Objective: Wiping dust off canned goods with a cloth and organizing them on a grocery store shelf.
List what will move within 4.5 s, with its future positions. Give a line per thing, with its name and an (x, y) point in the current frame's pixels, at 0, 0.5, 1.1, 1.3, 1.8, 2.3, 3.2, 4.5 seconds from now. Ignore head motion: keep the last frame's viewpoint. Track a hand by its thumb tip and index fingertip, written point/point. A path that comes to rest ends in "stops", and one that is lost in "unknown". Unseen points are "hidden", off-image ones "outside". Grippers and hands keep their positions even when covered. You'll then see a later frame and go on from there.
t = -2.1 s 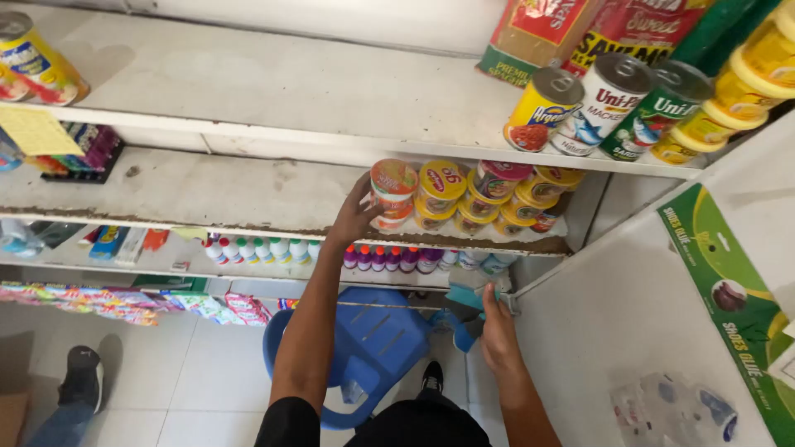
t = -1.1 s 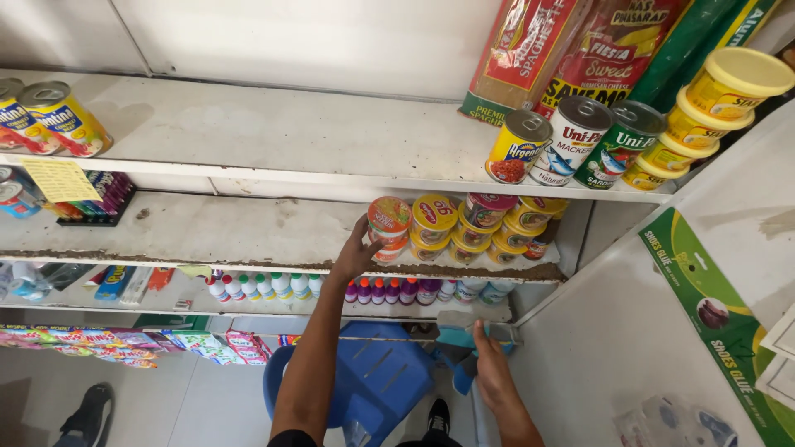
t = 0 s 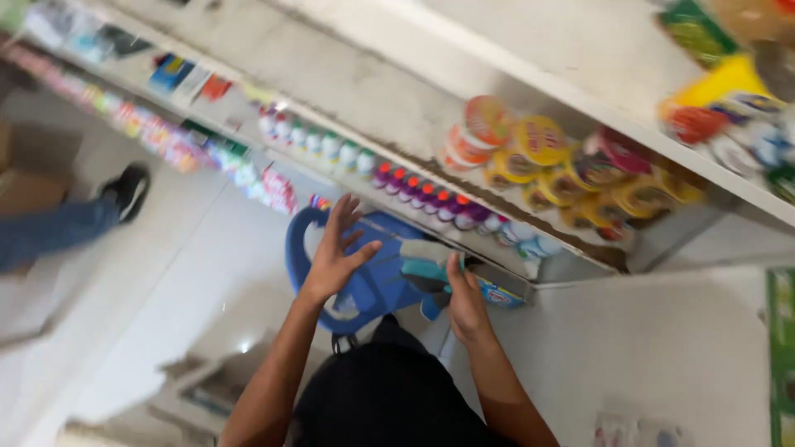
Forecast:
teal and grey cleaning cloth: (427, 271) (302, 344) outside outside outside outside outside outside
left hand: (379, 244)/(346, 195) (290, 370)/(246, 364) outside outside outside outside outside outside
right hand: (451, 249)/(435, 261) (314, 318)/(298, 332) outside outside outside outside outside outside

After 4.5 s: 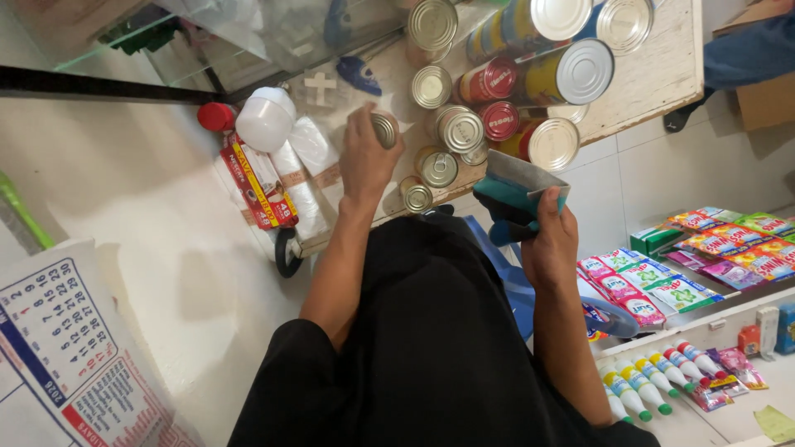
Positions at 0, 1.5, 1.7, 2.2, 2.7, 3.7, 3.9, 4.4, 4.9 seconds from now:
teal and grey cleaning cloth: (518, 196) (524, 245) (558, 329) outside outside outside (706, 435) (670, 387) (678, 428)
yellow Argentina corned beef can: (436, 168) (458, 218) (503, 266) outside outside outside (748, 429) (735, 401) (744, 441)
small orange-label can with gold lid: (380, 130) (395, 161) stops
left hand: (402, 140)/(375, 101) (471, 239)/(449, 193) (526, 297)/(500, 232) outside/(671, 402) outside outside/(753, 404) (736, 442)/(776, 378) (739, 410)/(763, 350) outside/(774, 401)
right hand: (560, 192)/(525, 184) (550, 248)/(510, 238) (555, 365)/(556, 274) outside/(687, 440) outside outside/(743, 407) outside/(751, 396) (668, 381)/(725, 379) (656, 400)/(739, 427)

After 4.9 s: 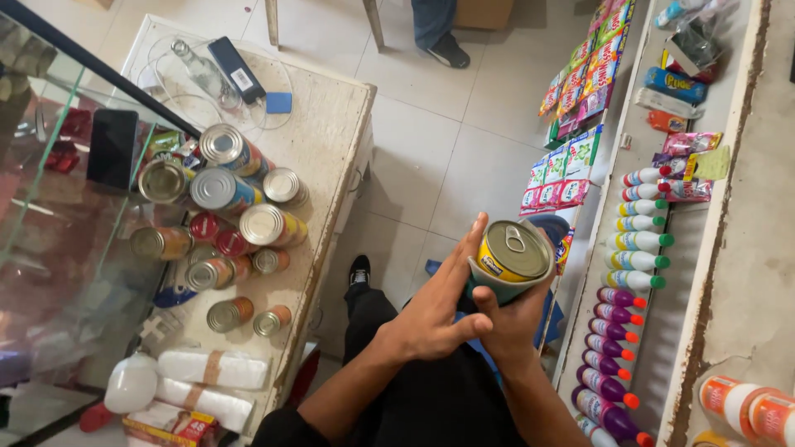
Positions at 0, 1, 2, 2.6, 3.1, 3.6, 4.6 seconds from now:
teal and grey cleaning cloth: (499, 288) (565, 325) (547, 303) (559, 306) (560, 307) (559, 305) (520, 305)
yellow Argentina corned beef can: (511, 260) (573, 324) (549, 316) (549, 318) (548, 315) (546, 318) (521, 317)
left hand: (496, 331)/(482, 224) (574, 414)/(555, 301) (572, 421)/(532, 300) (560, 409)/(522, 275) (555, 392)/(524, 266) (546, 388)/(517, 265) (549, 399)/(520, 293)
right hand: (458, 293)/(537, 239) (543, 335)/(570, 293) (527, 314)/(538, 274) (529, 313)/(538, 275) (538, 310)/(542, 274) (548, 311)/(543, 274) (518, 305)/(499, 279)

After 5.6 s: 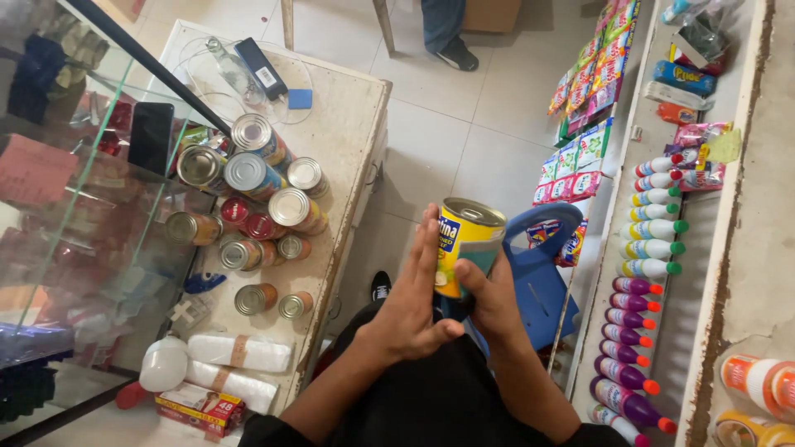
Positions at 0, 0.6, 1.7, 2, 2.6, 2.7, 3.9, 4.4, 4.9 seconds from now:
teal and grey cleaning cloth: (478, 261) (472, 269) (438, 294) (450, 314) (421, 298) (439, 304) (482, 322) (494, 353) (513, 361)
yellow Argentina corned beef can: (466, 248) (453, 253) (431, 258) (440, 273) (413, 259) (413, 277) (456, 299) (484, 324) (497, 334)
left hand: (465, 339)/(435, 220) (439, 304)/(425, 208) (442, 296)/(424, 212) (452, 315)/(422, 224) (428, 311)/(400, 215) (420, 318)/(395, 222) (460, 343)/(450, 247) (478, 363)/(500, 291) (508, 375)/(500, 298)
right hand: (458, 263)/(466, 225) (442, 287)/(452, 240) (436, 269)/(440, 236) (433, 290)/(443, 246) (401, 269)/(415, 238) (418, 269)/(410, 250) (466, 339)/(471, 290) (467, 333)/(474, 303) (492, 346)/(487, 307)

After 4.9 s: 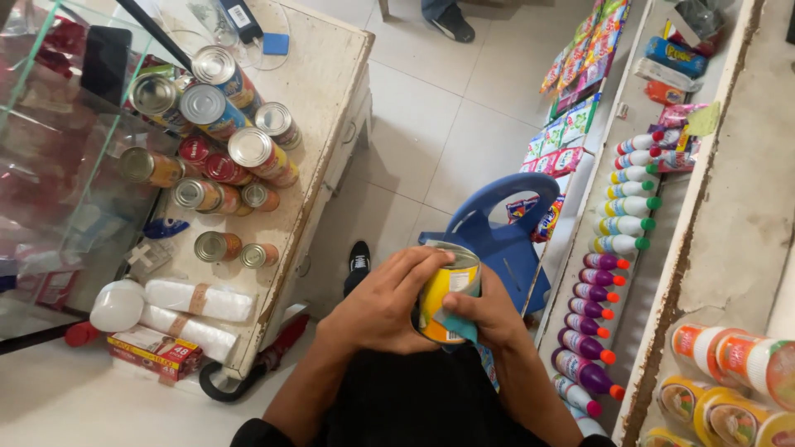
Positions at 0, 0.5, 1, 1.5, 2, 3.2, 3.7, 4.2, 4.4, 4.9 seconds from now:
teal and grey cleaning cloth: (461, 323) (462, 323) (459, 328) (468, 337) (471, 340) (512, 299) (446, 250) (404, 227) (398, 231) (373, 198)
yellow Argentina corned beef can: (446, 293) (435, 308) (449, 308) (461, 306) (457, 311) (503, 271) (440, 222) (398, 200) (383, 207) (371, 170)
left hand: (451, 333)/(449, 253) (447, 359)/(425, 258) (463, 352)/(458, 266) (461, 343)/(481, 276) (423, 352)/(423, 244) (317, 406)/(319, 403) (286, 361)/(291, 366) (336, 251)/(324, 189) (367, 253)/(363, 144) (364, 217)/(354, 124)
right hand: (442, 306)/(443, 269) (456, 290)/(435, 277) (467, 301)/(446, 277) (446, 316)/(453, 282) (461, 317)/(450, 283) (523, 265)/(489, 236) (450, 213)/(433, 189) (400, 195)/(391, 177) (391, 194)/(385, 185) (342, 183)/(374, 155)

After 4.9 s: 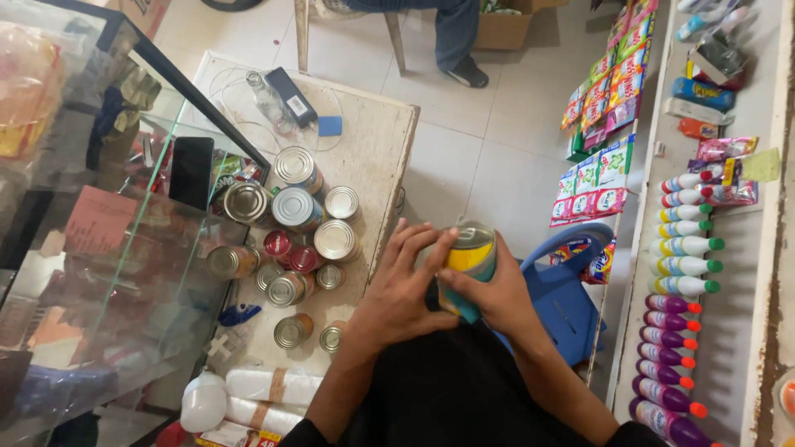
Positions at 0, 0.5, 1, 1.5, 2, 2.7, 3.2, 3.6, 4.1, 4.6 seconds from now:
teal and grey cleaning cloth: (467, 288) (445, 318) (440, 301) (448, 301) (475, 322) (465, 316) (459, 297) (475, 296) (482, 295) (483, 293)
yellow Argentina corned beef can: (466, 263) (436, 287) (435, 282) (443, 281) (460, 300) (449, 293) (448, 285) (465, 292) (468, 285) (469, 286)
left hand: (465, 310)/(457, 230) (461, 329)/(448, 250) (444, 325)/(438, 243) (454, 311)/(443, 237) (477, 345)/(466, 249) (471, 335)/(480, 299) (477, 326)/(468, 259) (480, 331)/(467, 253) (469, 302)/(477, 254) (468, 306)/(469, 255)
right hand: (437, 278)/(458, 243) (422, 308)/(433, 267) (423, 277)/(431, 251) (422, 290)/(434, 253) (485, 282)/(454, 271) (506, 262)/(457, 236) (445, 295)/(450, 247) (467, 282)/(460, 268) (471, 278)/(467, 261) (461, 287)/(461, 263)

